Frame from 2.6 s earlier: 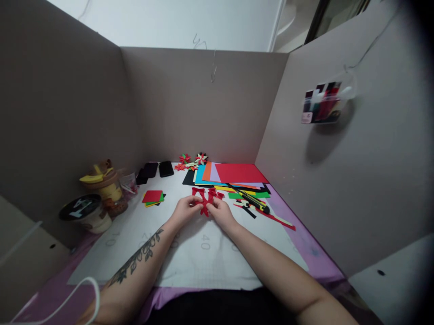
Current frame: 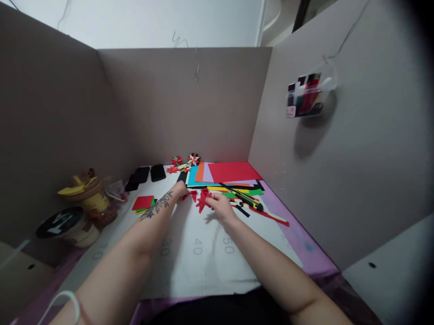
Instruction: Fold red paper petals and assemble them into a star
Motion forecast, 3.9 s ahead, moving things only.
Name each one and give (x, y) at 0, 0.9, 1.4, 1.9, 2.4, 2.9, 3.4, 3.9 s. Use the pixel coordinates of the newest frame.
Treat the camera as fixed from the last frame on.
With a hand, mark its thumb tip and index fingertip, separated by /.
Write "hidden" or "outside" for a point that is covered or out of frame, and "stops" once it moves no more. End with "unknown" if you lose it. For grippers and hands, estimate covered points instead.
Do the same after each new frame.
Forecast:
red paper star: (203, 200) (198, 205) (199, 207) (197, 209) stops
right hand: (208, 200)/(212, 204) (205, 202)/(206, 205) (205, 202)/(206, 206) (201, 206)/(207, 209) (201, 207)/(207, 211) (200, 208)/(205, 212) (200, 210)/(199, 212) (198, 211)/(198, 212)

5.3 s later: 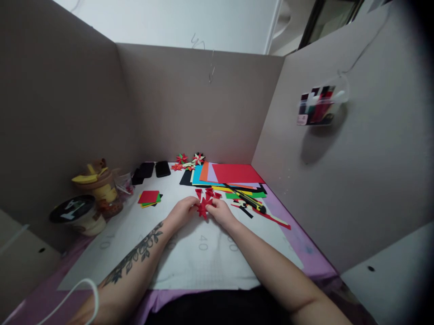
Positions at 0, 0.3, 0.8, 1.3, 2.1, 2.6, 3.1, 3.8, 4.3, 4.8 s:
left hand: (196, 208)/(201, 208) (195, 208)/(198, 210) (196, 206)/(201, 206) (201, 206)/(203, 202) (200, 205)/(203, 203) (201, 206)/(202, 205) (198, 201)/(196, 207) (198, 199)/(196, 204) (200, 205)/(203, 204) (200, 205)/(201, 207)

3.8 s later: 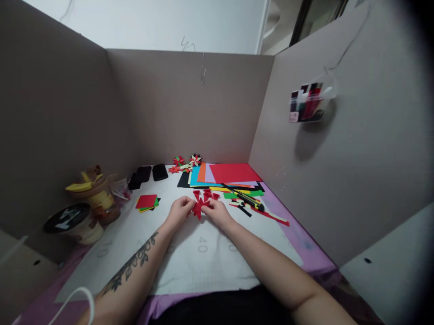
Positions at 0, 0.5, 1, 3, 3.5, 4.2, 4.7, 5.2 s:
red paper star: (199, 208) (201, 206) (201, 207) (207, 204) (209, 202) (231, 189) (221, 191) (207, 200)
folded red paper petal: (197, 194) (197, 194) (197, 194) (197, 194) (197, 194) (197, 194) (199, 194) (201, 202)
right hand: (203, 207)/(203, 210) (203, 207)/(202, 209) (203, 208)/(203, 210) (208, 201)/(210, 202) (211, 198)/(212, 200) (235, 183)/(238, 188) (225, 188)/(226, 191) (213, 197)/(212, 198)

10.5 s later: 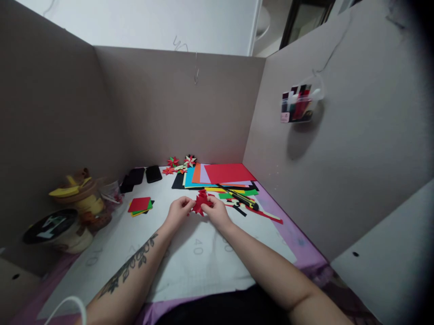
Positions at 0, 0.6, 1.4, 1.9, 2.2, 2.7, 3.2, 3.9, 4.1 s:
red paper star: (200, 204) (202, 206) (201, 209) (226, 189) (219, 194) (212, 196) (204, 205) (201, 208) (200, 209)
folded red paper petal: hidden hidden hidden (201, 198) (203, 199) (195, 204) (197, 208) hidden hidden
left hand: (196, 201)/(194, 207) (198, 205)/(195, 208) (199, 206)/(194, 200) (195, 197)/(193, 198) (206, 193)/(201, 196) (197, 198)/(191, 199) (199, 208)/(195, 206) (196, 205)/(193, 203) (195, 205)/(191, 203)
right hand: (203, 205)/(200, 202) (201, 206)/(200, 205) (200, 206)/(201, 207) (229, 187)/(231, 188) (221, 191)/(221, 191) (214, 196)/(213, 197) (207, 202)/(208, 203) (202, 207)/(202, 208) (202, 208)/(201, 209)

